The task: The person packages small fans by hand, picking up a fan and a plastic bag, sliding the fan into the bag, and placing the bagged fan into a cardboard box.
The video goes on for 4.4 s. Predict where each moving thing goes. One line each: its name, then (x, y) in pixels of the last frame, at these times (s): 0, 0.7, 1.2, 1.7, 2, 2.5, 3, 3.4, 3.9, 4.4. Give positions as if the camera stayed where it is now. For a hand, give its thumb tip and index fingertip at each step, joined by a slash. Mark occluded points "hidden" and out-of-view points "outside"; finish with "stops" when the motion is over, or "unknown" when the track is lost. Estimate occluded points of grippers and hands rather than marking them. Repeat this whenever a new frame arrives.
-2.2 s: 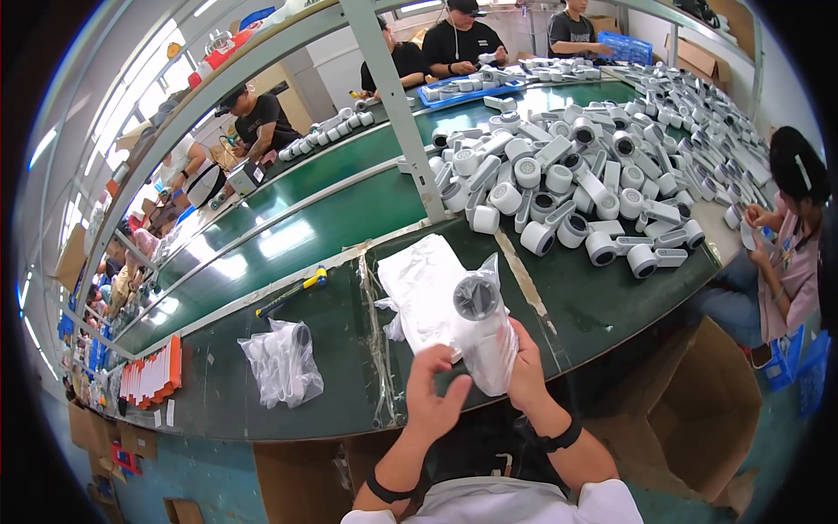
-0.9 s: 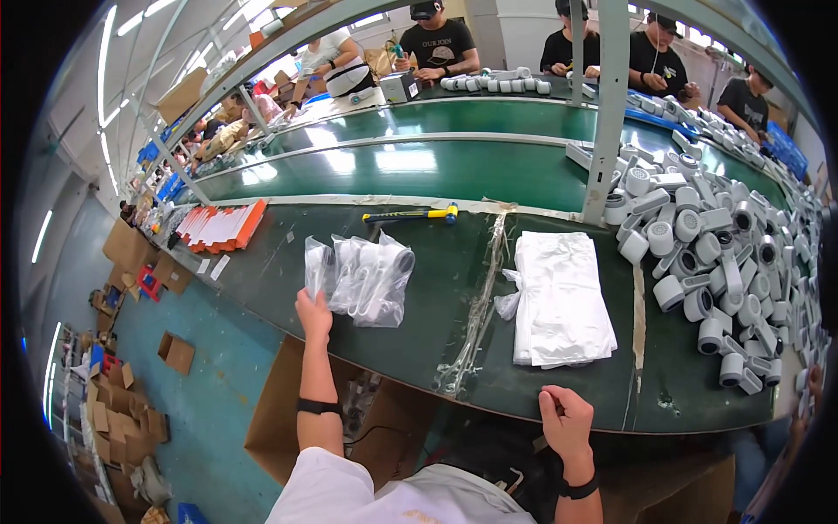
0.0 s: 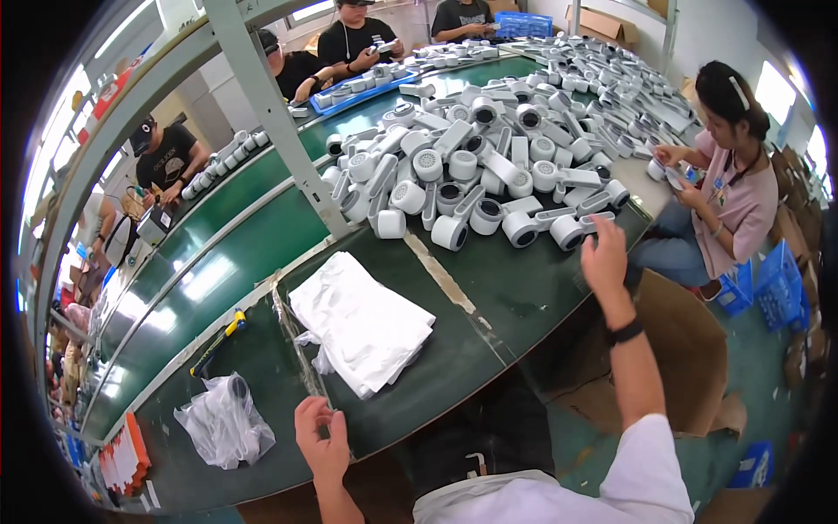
white handheld fan: (577, 229) (513, 296) (443, 374) (419, 385) (416, 378) (411, 363) (407, 345) (374, 356) (334, 363) (212, 443)
clear plastic bag: hidden (358, 322) (362, 326) (362, 332) (362, 335) (379, 344) (399, 341) (364, 348) (339, 359) (220, 438)
left hand: (337, 414)/(325, 400) (377, 371)/(372, 364) (369, 353)/(366, 348) (368, 364)/(368, 359) (368, 374)/(366, 369) (400, 390)/(398, 384) (442, 408)/(439, 400) (394, 380)/(392, 356) (354, 384)/(364, 365) (240, 461)/(237, 451)
right hand: (587, 240)/(587, 221) (525, 314)/(523, 291) (458, 395)/(449, 368) (439, 398)/(425, 338) (434, 391)/(415, 348) (425, 381)/(418, 348) (417, 355)/(426, 315) (396, 366)/(395, 336) (408, 358)/(404, 349) (413, 409)/(406, 400)

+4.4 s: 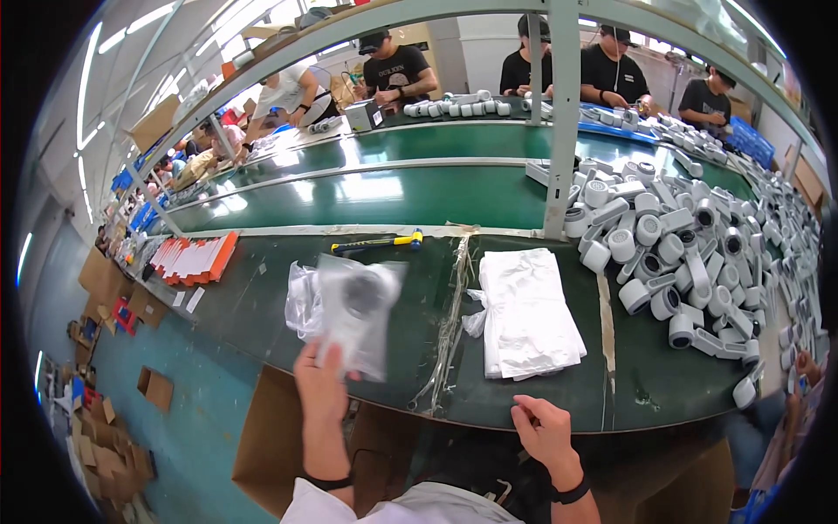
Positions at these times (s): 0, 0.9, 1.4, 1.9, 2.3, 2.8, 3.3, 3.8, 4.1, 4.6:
white handheld fan: (351, 314) (292, 298) stops
white handheld fan: (695, 335) (695, 335) (695, 335) (695, 335) (695, 335) (677, 347) (608, 379) (594, 380) (588, 382) (579, 389)
clear plastic bag: (356, 314) (294, 296) stops
left hand: (332, 342)/(336, 332) (287, 321)/(278, 311) (270, 331)/(265, 327) (401, 369)/(401, 361) (408, 367)/(408, 360) (469, 380)/(473, 360) (530, 362)/(530, 355) (535, 346)/(536, 340) (523, 336)/(529, 330) (536, 336)/(534, 329)
right hand: (515, 411)/(517, 401) (522, 408)/(525, 402) (519, 408)/(521, 404) (575, 409)/(577, 402) (704, 357)/(719, 335) (671, 379)/(681, 363) (590, 405)/(602, 393) (569, 404)/(577, 396) (562, 405)/(571, 398) (558, 413)/(564, 402)

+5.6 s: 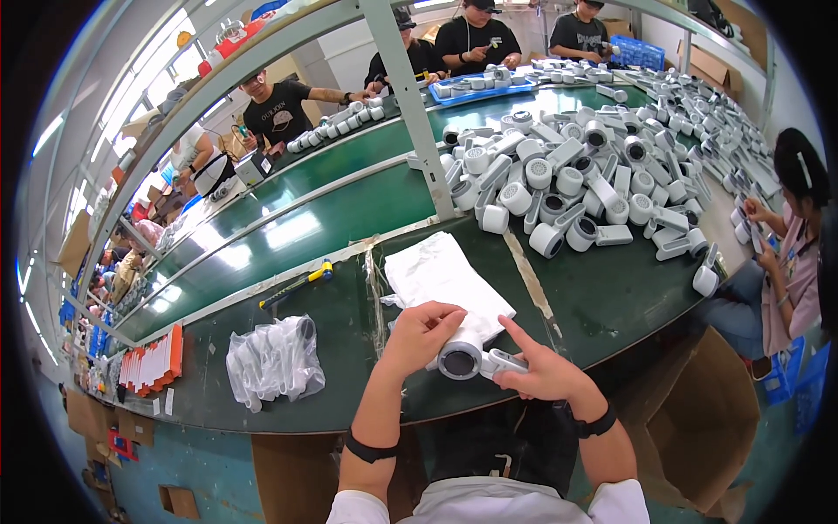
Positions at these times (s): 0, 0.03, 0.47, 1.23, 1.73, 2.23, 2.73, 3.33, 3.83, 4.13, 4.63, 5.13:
white handheld fan: (478, 362) (478, 360) (479, 343) (483, 329) (468, 331) (378, 326) (202, 385) (224, 383) (222, 383) (222, 383) (222, 383) (218, 377)
clear plastic bag: (449, 296) (450, 296) (450, 302) (470, 322) (471, 337) (374, 321) (201, 385) (221, 379) (217, 381) stops
left hand: (459, 317)/(461, 313) (458, 318)/(460, 314) (450, 326)/(452, 321) (506, 373)/(508, 364) (455, 355)/(456, 335) (396, 352)/(401, 340) (221, 406)/(220, 411) (237, 403)/(228, 402) (236, 406)/(230, 401) (227, 417)/(221, 411) (262, 374)/(238, 371) (263, 382)/(247, 377)
right hand: (501, 384)/(504, 321) (500, 382)/(502, 318) (498, 364)/(489, 323) (493, 359)/(520, 311) (481, 357)/(487, 325) (469, 371)/(466, 365) (483, 378)/(484, 373) stops

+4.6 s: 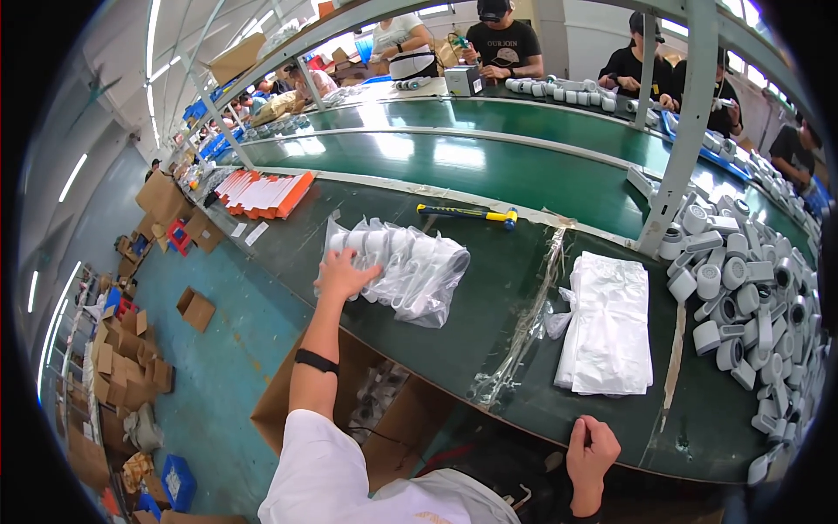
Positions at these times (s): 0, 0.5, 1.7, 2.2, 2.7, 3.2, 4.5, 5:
white handheld fan in plastic bag: (375, 257) (370, 252) (290, 292) (346, 419) hidden hidden hidden hidden
white handheld fan: (355, 252) (350, 249) (270, 292) (335, 420) hidden hidden hidden hidden
white handheld fan: (337, 249) (331, 249) (257, 299) (327, 424) hidden hidden hidden hidden
clear plastic bag: (355, 249) (350, 246) (270, 290) (335, 419) hidden hidden hidden hidden
clear plastic bag: (335, 245) (332, 246) (252, 296) (324, 423) hidden hidden hidden hidden
left hand: (373, 268)/(348, 251) (367, 276)/(352, 261) (297, 317)/(279, 316) (350, 431)/(342, 434) (366, 446)/(362, 449) (341, 418)/(336, 421) (416, 298)/(405, 270) (415, 296)/(402, 277)
right hand: (580, 421)/(583, 421) (580, 421)/(583, 421) (589, 419)/(591, 418) (458, 392)/(460, 373) (447, 400)/(459, 377) (434, 397)/(451, 376) (441, 382)/(453, 377) (442, 382)/(453, 374)

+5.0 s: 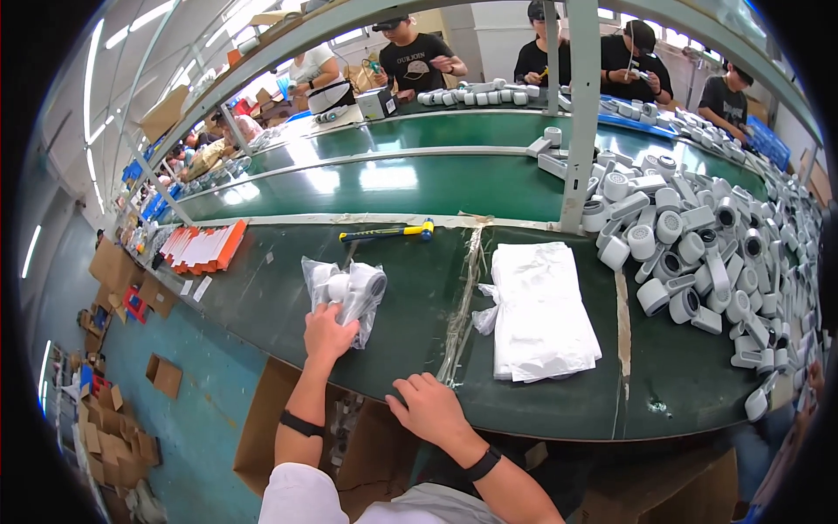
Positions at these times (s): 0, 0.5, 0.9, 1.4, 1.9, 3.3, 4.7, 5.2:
white handheld fan: (759, 400) (759, 400) (759, 400) (759, 400) (759, 400) (759, 400) (738, 390) (630, 414)
bunch of bagged white fans: (346, 297) (348, 298) (319, 307) (319, 312) (239, 391) hidden hidden hidden
left hand: (353, 322)/(339, 306) (359, 324)/(342, 308) (332, 333)/(317, 318) (329, 338)/(316, 322) (267, 413)/(247, 409) (281, 374)/(281, 373) (411, 353)/(410, 345) (539, 361)/(535, 353)
right hand: (391, 398)/(400, 388) (395, 400)/(402, 389) (396, 398)/(402, 386) (398, 401)/(404, 389) (404, 401)/(407, 388) (405, 411)/(413, 401) (741, 407)/(747, 392) (633, 413)/(624, 402)

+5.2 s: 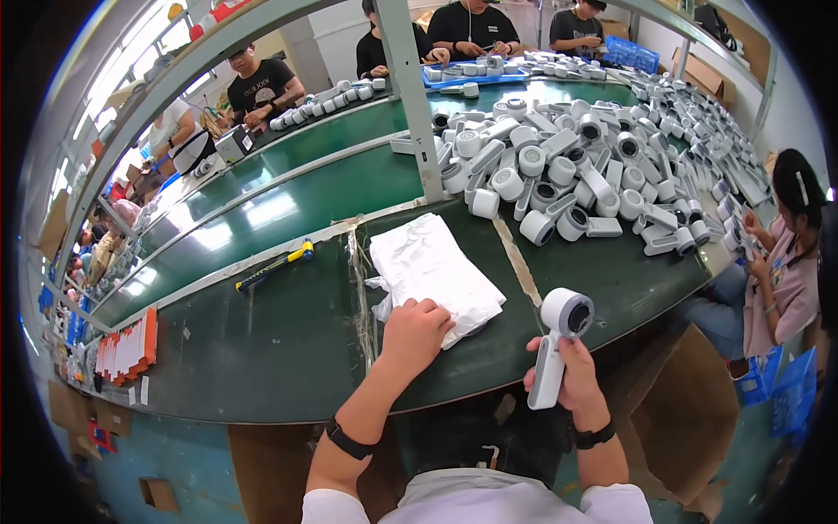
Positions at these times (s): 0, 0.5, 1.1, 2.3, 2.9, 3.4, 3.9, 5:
white handheld fan: (558, 337) (523, 358) (529, 331) (503, 355) (500, 329) (490, 325) (434, 336) (248, 349)
clear plastic bag: (436, 278) (436, 278) (443, 296) (456, 303) (469, 298) (481, 315) (433, 328) (251, 350)
left hand: (451, 326)/(443, 320) (443, 308)/(441, 303) (448, 325)/(452, 321) (479, 338)/(479, 330) (480, 344)/(484, 334) (490, 384)/(499, 370) (436, 350)/(439, 327) (246, 360)/(248, 361)
right hand: (562, 335)/(549, 329) (513, 367)/(508, 352) (496, 337)/(507, 330) (499, 377)/(502, 342) (489, 338)/(508, 298) (481, 342)/(494, 300) (435, 352)/(447, 314) (407, 384)/(412, 375)

